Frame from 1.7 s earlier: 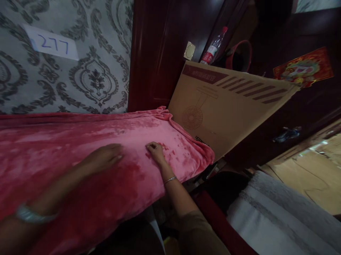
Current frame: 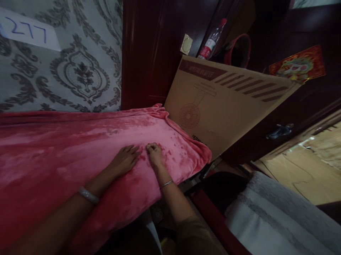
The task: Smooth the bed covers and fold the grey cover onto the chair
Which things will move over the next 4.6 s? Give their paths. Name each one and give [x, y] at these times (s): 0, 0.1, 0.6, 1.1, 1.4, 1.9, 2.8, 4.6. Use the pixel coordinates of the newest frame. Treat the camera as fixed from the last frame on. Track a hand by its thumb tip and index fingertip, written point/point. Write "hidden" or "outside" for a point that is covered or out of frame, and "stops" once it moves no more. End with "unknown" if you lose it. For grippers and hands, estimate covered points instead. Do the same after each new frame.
left hand: [137, 159]/[142, 152] [137, 158]/[142, 153] [137, 159]/[142, 153] [137, 159]/[142, 153] [136, 159]/[142, 153] [136, 158]/[140, 156] [134, 157]/[133, 159] [2, 211]/[12, 187]
right hand: [147, 147]/[146, 148] [147, 147]/[147, 148] [148, 146]/[148, 147] [147, 146]/[148, 148] [158, 143]/[160, 146] [196, 170]/[194, 168] [151, 149]/[153, 142] [136, 159]/[137, 149]

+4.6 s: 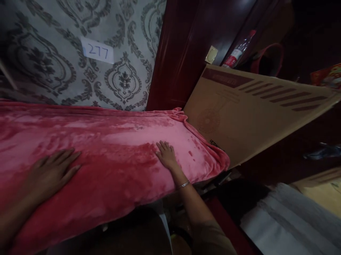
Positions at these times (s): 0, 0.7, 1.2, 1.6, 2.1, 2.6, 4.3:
right hand: [157, 152]/[157, 144] [125, 160]/[126, 148] [168, 152]/[172, 145] [161, 151]/[165, 143] [111, 157]/[113, 146] [153, 142]/[156, 135] [134, 149]/[134, 142]

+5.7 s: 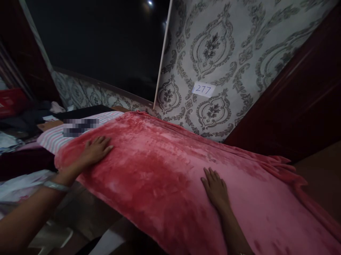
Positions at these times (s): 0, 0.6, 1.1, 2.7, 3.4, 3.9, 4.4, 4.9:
left hand: [111, 146]/[110, 138] [130, 148]/[132, 140] [131, 147]/[132, 140] unknown
right hand: [204, 178]/[204, 169] [203, 176]/[204, 167] [148, 202]/[149, 179] [202, 174]/[204, 164] [195, 175]/[194, 163] [170, 167]/[174, 156] [184, 161]/[185, 149] [208, 166]/[212, 160]

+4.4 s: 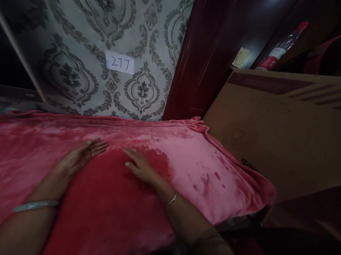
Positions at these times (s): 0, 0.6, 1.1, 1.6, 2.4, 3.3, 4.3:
right hand: [123, 165]/[121, 150] [153, 153]/[156, 145] [179, 152]/[183, 144] [164, 151]/[166, 143] [167, 155]/[168, 146] [150, 181]/[149, 164] [132, 158]/[135, 148]

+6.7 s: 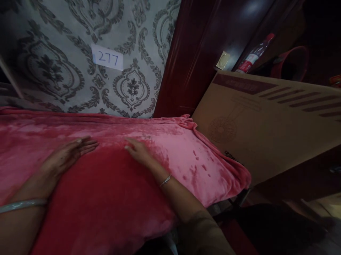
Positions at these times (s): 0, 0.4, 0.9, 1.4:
left hand: [87, 139]/[91, 140] [123, 155]/[123, 145] [58, 155]/[45, 149] [90, 162]/[88, 156]
right hand: [131, 145]/[129, 138] [135, 152]/[136, 144] [136, 153]/[136, 145] [141, 151]/[139, 143]

